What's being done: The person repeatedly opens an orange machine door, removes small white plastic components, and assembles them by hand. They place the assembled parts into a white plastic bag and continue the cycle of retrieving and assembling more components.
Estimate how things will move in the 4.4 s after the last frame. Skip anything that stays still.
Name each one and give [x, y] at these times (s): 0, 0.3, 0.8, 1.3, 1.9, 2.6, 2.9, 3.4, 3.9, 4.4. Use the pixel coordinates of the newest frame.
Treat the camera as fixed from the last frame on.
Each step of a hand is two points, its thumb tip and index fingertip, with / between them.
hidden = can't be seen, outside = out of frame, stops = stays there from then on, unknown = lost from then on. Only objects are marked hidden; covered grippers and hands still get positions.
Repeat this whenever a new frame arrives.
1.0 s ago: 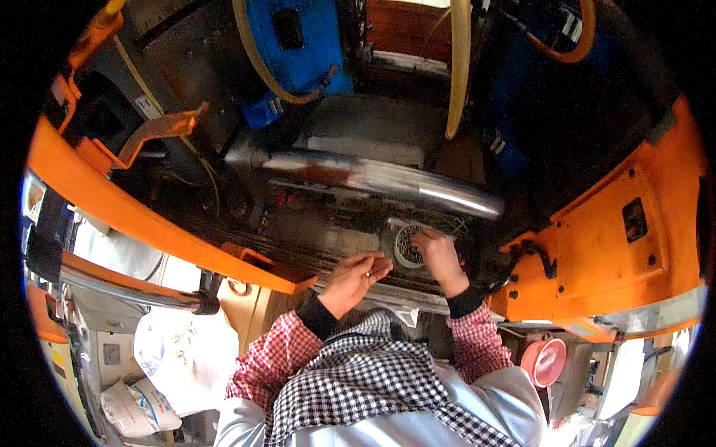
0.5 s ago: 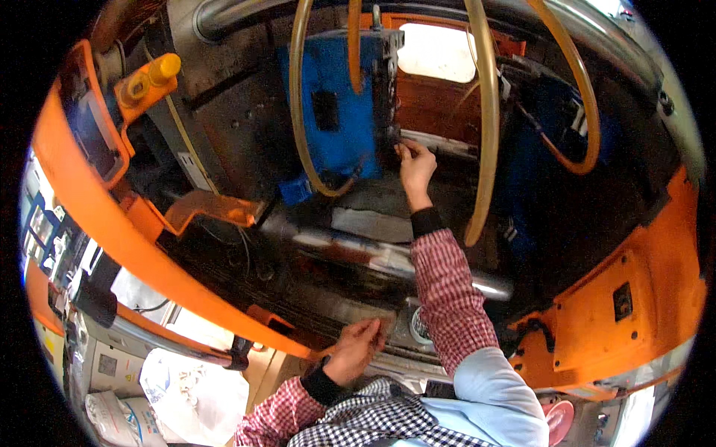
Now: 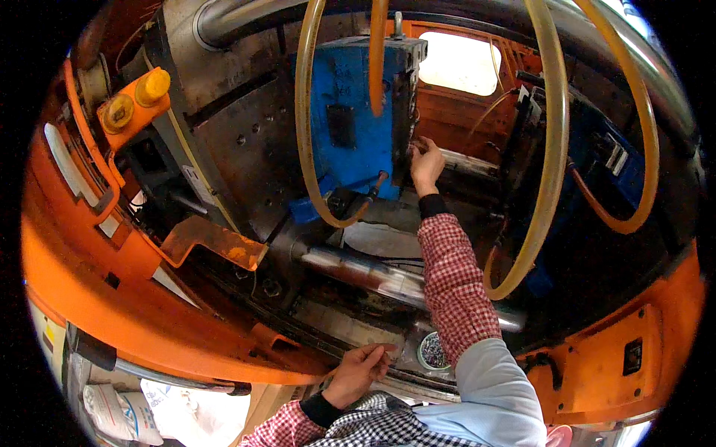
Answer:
small metal insert: hidden hidden [363, 322] [383, 268] [416, 127] hidden hidden hidden hidden hidden
small metal insert: hidden hidden hidden hidden hidden [357, 329] [366, 329] [418, 151] [417, 104] [414, 106]
left hand: [380, 348]/[394, 349] [380, 345]/[392, 344] [359, 321]/[369, 328] [361, 311]/[380, 317] [363, 339]/[380, 342] [355, 335]/[363, 338] [359, 322]/[377, 341] [374, 339]/[386, 330] [370, 347]/[381, 336] [367, 346]/[377, 336]
right hand: [415, 146]/[422, 137] [417, 148]/[424, 138] [379, 235]/[377, 228] [392, 268]/[391, 262] [417, 128]/[419, 125] [381, 191]/[381, 176] [372, 336]/[370, 328] [424, 159]/[424, 154] [418, 106]/[422, 106] [416, 115]/[416, 106]

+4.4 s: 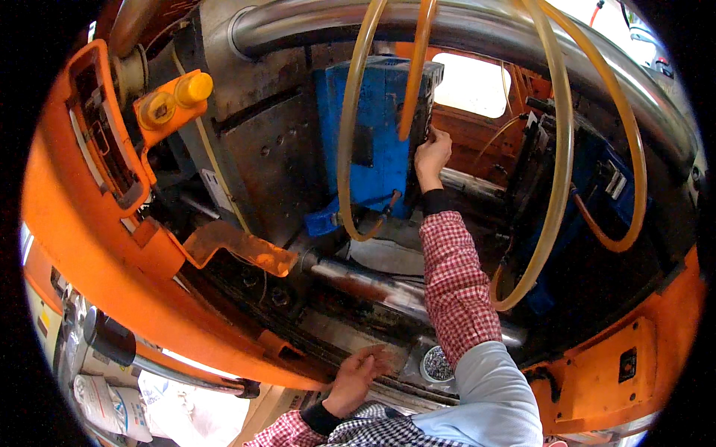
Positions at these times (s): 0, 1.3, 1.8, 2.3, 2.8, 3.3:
small metal insert: hidden [399, 296] [435, 135] [436, 103] [436, 103] hidden
left hand: [374, 357]/[384, 348] [370, 345]/[384, 339] [371, 367]/[380, 362] [373, 368]/[381, 364] [375, 366]/[383, 362] [376, 379]/[382, 375]
right hand: [430, 136]/[431, 127] [408, 296]/[406, 294] [440, 139]/[440, 138] [438, 108]/[448, 100] [437, 112]/[449, 100] [431, 135]/[441, 108]

